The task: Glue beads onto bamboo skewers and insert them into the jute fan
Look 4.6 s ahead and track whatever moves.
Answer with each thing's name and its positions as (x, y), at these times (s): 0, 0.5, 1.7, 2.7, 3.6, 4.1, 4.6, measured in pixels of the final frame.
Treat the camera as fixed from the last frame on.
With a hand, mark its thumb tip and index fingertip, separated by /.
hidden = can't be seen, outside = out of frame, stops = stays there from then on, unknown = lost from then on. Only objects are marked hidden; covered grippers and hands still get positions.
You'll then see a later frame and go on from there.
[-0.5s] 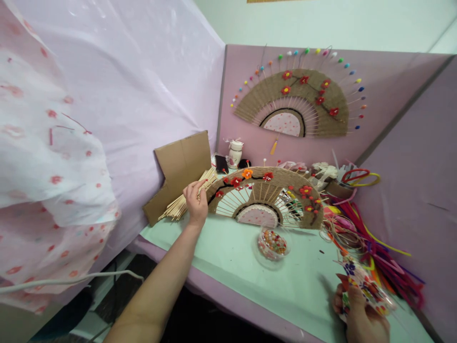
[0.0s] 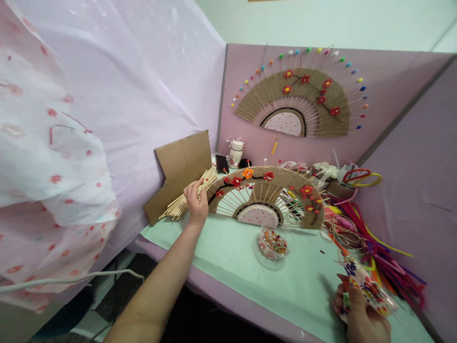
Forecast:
left hand: (202, 188)/(204, 179) (203, 188)/(206, 180) (202, 188)/(207, 180) (203, 188)/(207, 179) (203, 188)/(206, 179) (202, 184)/(201, 175) (200, 179)/(201, 178)

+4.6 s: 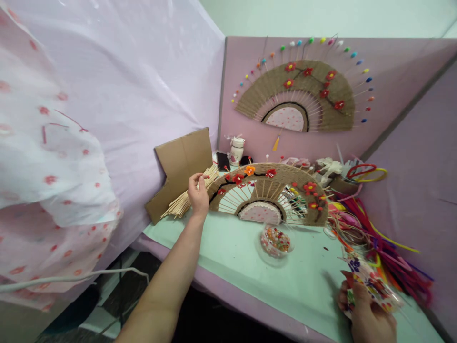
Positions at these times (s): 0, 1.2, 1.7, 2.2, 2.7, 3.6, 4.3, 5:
floral-patterned hot glue gun: (371, 284) (368, 284) (348, 271) (341, 271) (332, 271) stops
right hand: (356, 275)/(342, 276) (354, 277)/(342, 279) (340, 275)/(341, 272) (304, 239)/(312, 222) (259, 205)/(257, 192) (252, 201)/(257, 191) stops

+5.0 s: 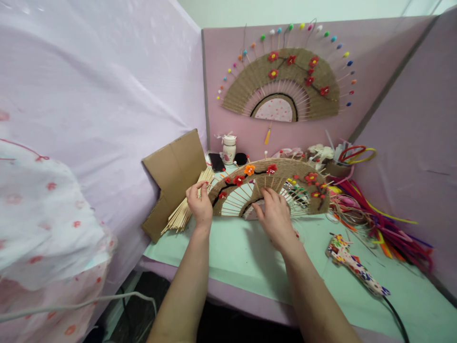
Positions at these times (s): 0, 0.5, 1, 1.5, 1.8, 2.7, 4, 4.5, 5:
floral-patterned hot glue gun: (350, 260) (350, 260) (350, 260) (350, 260) (350, 260) (350, 260) (350, 260) (343, 252) hidden
left hand: (204, 184)/(207, 183) (204, 184)/(206, 183) (204, 184)/(206, 183) (203, 183)/(203, 181) (203, 184)/(205, 182) (204, 184)/(206, 183) (211, 186)/(201, 179) (306, 239)/(293, 215) (306, 226)/(307, 221)
right hand: (257, 202)/(261, 190) (256, 203)/(261, 190) (256, 203)/(262, 190) (257, 203)/(261, 190) (257, 203)/(261, 190) (256, 202)/(260, 190) (364, 260)/(369, 245) (347, 259)/(343, 247) unknown

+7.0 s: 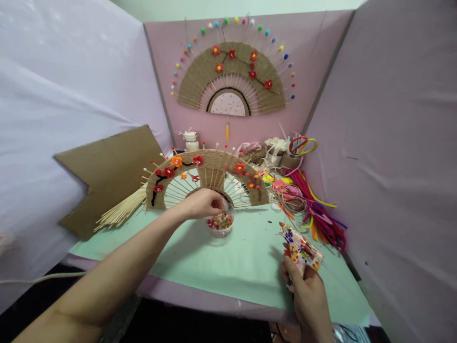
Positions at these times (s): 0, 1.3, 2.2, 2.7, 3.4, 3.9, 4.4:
floral-patterned hot glue gun: (301, 250) (290, 245) (288, 244) (273, 238) stops
red and yellow scissors: (302, 146) (302, 146) (302, 146) (302, 146) (302, 146) (309, 141) (318, 136)
small pale bead: hidden (228, 187) (226, 200) (226, 205) hidden hidden hidden
left hand: (220, 212)/(220, 213) (229, 190)/(230, 189) (227, 202)/(228, 199) (225, 204)/(227, 204) (212, 214)/(220, 208) unknown
right hand: (286, 254)/(283, 259) (276, 251)/(277, 261) (276, 250)/(276, 260) (279, 251)/(278, 236) (301, 92)/(298, 104) unknown

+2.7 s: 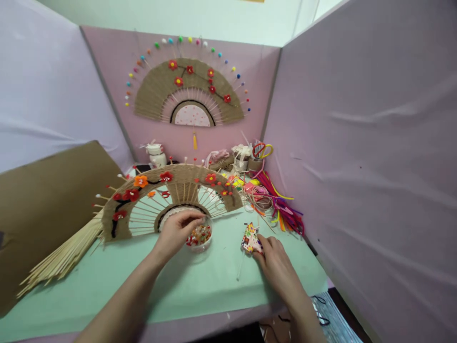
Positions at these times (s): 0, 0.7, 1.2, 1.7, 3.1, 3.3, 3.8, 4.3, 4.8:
red and yellow scissors: (262, 151) (262, 151) (268, 148) (274, 144) (220, 278) (215, 265) (253, 247) (280, 202) (257, 187)
small pale bead: (204, 220) hidden hidden hidden (184, 217) stops
left hand: (202, 219)/(204, 219) (190, 233)/(197, 225) unknown
right hand: (258, 252)/(255, 238) (254, 109)/(253, 118) unknown

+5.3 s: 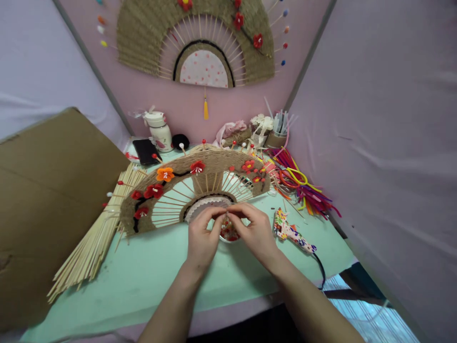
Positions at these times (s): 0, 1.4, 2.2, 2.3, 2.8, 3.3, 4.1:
floral-patterned hot glue gun: (289, 232) (289, 232) (320, 220) (313, 227) (278, 231) (272, 229) (271, 228)
small pale bead: (227, 212) (231, 215) (247, 201) (245, 201) (235, 207) stops
left hand: (223, 215)/(226, 213) (230, 217)/(225, 214) (249, 201)/(241, 200) (246, 200)/(239, 199) (236, 204)/(229, 208) stops
right hand: (230, 213)/(225, 214) (265, 226)/(261, 215) (313, 233)/(304, 243) (311, 235)/(301, 246) (276, 244)/(270, 259) (269, 243)/(263, 257) (269, 240)/(264, 259)

